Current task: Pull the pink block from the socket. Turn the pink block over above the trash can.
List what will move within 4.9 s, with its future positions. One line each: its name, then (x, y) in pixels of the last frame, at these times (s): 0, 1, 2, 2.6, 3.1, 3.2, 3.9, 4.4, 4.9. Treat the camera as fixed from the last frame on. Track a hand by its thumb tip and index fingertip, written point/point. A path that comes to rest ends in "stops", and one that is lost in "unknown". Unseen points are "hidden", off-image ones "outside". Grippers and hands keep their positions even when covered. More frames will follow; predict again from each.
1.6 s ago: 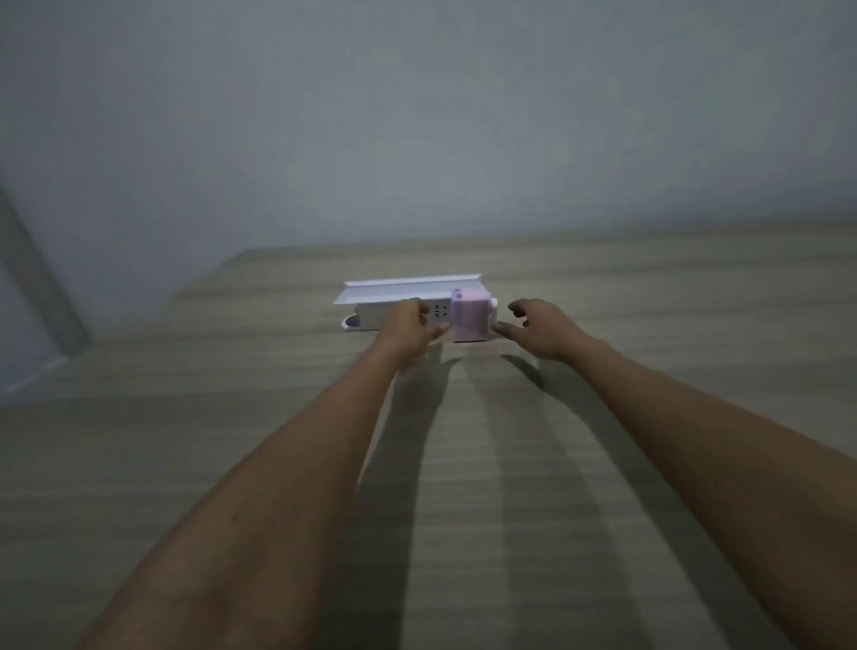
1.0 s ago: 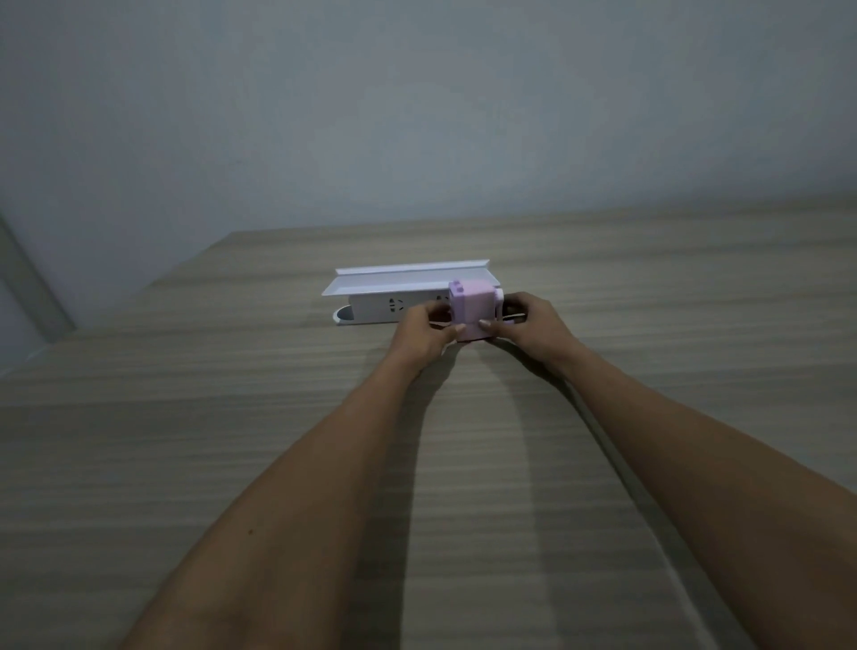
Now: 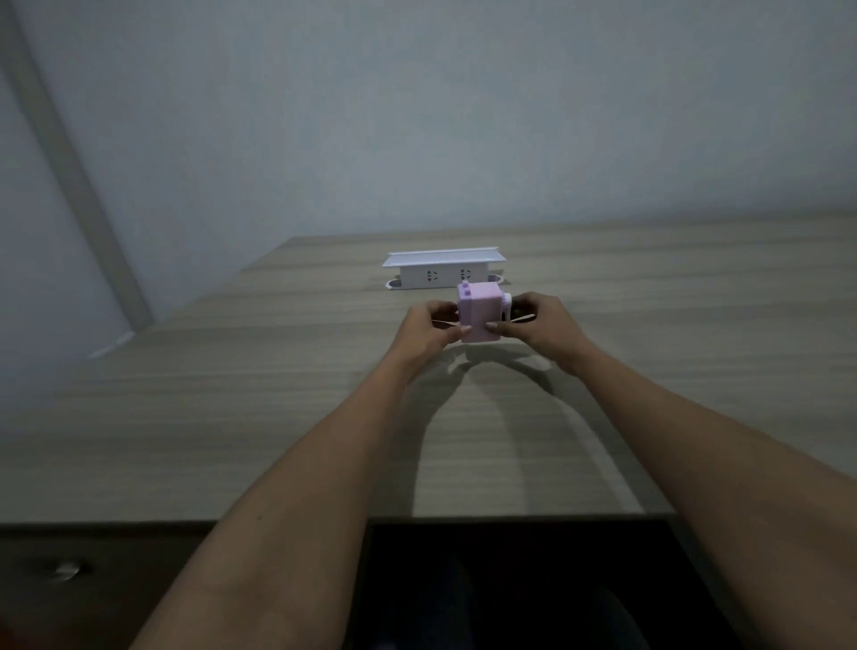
pink pencil sharpener body: (481, 311) (482, 345) (485, 346) (503, 356) stops
small translucent pink shavings drawer: hidden hidden (423, 361) (471, 261) (694, 227) (756, 235) outside outside outside
left hand: (464, 333)/(459, 313) (468, 374)/(460, 341) (417, 374)/(397, 341) (460, 280)/(444, 247) (679, 242)/(648, 216) (742, 252)/(712, 230) outside outside outside
right hand: (490, 331)/(503, 311) (491, 367)/(491, 343) (493, 350)/(507, 315) (498, 279)/(498, 252) (725, 251)/(711, 224) (793, 260)/(775, 231) outside outside outside

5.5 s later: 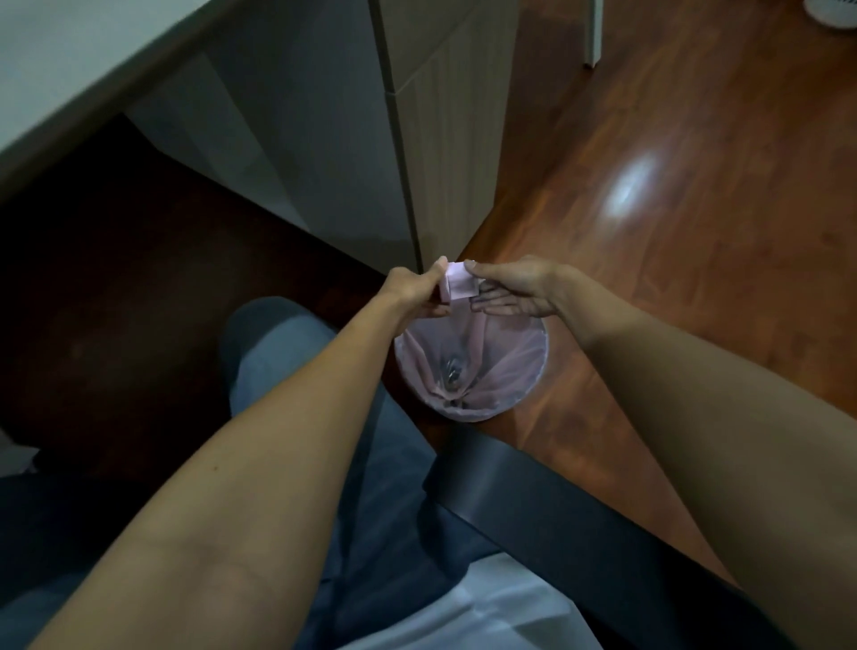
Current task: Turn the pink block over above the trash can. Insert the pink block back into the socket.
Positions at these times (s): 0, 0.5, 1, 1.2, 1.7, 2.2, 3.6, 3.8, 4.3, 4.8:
small translucent pink shavings drawer: (459, 280) (463, 278) (451, 243) (444, 199) outside outside outside outside outside hidden
left hand: (447, 261)/(444, 291) (453, 256)/(445, 282) (440, 264)/(432, 244) (437, 224)/(427, 196) outside unknown
right hand: (462, 267)/(473, 293) (464, 263)/(478, 292) (466, 264)/(456, 244) (465, 231)/(456, 201) (477, 6)/outside outside outside outside outside outside

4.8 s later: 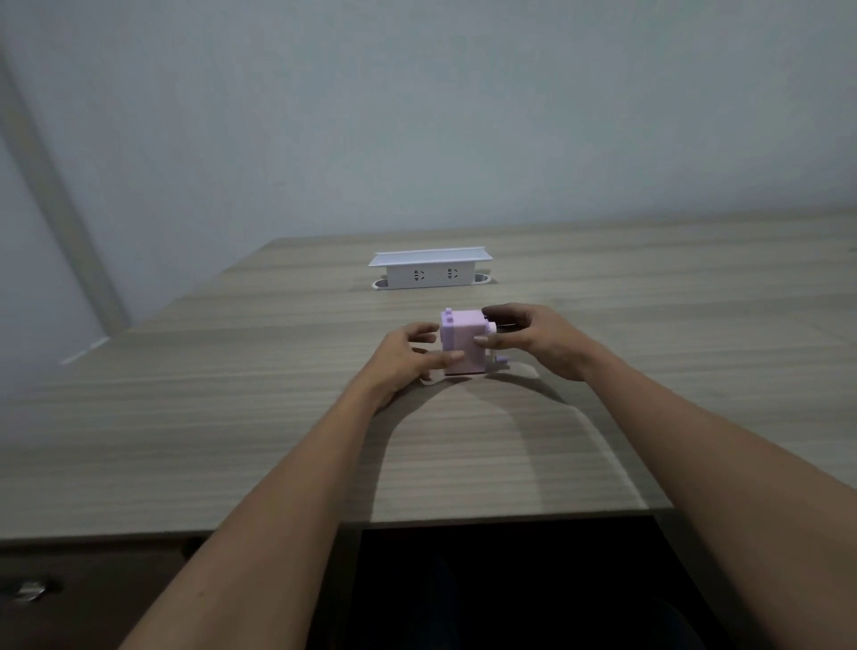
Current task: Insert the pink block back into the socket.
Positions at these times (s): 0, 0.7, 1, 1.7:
pink pencil sharpener body: (465, 340) (484, 264) (481, 247) (480, 261)
left hand: (460, 357)/(442, 326) (476, 283)/(470, 268) (475, 269)/(468, 259) (472, 279)/(464, 272)
right hand: (484, 347)/(482, 316) (498, 284)/(494, 265) (496, 268)/(494, 249) (490, 281)/(500, 265)

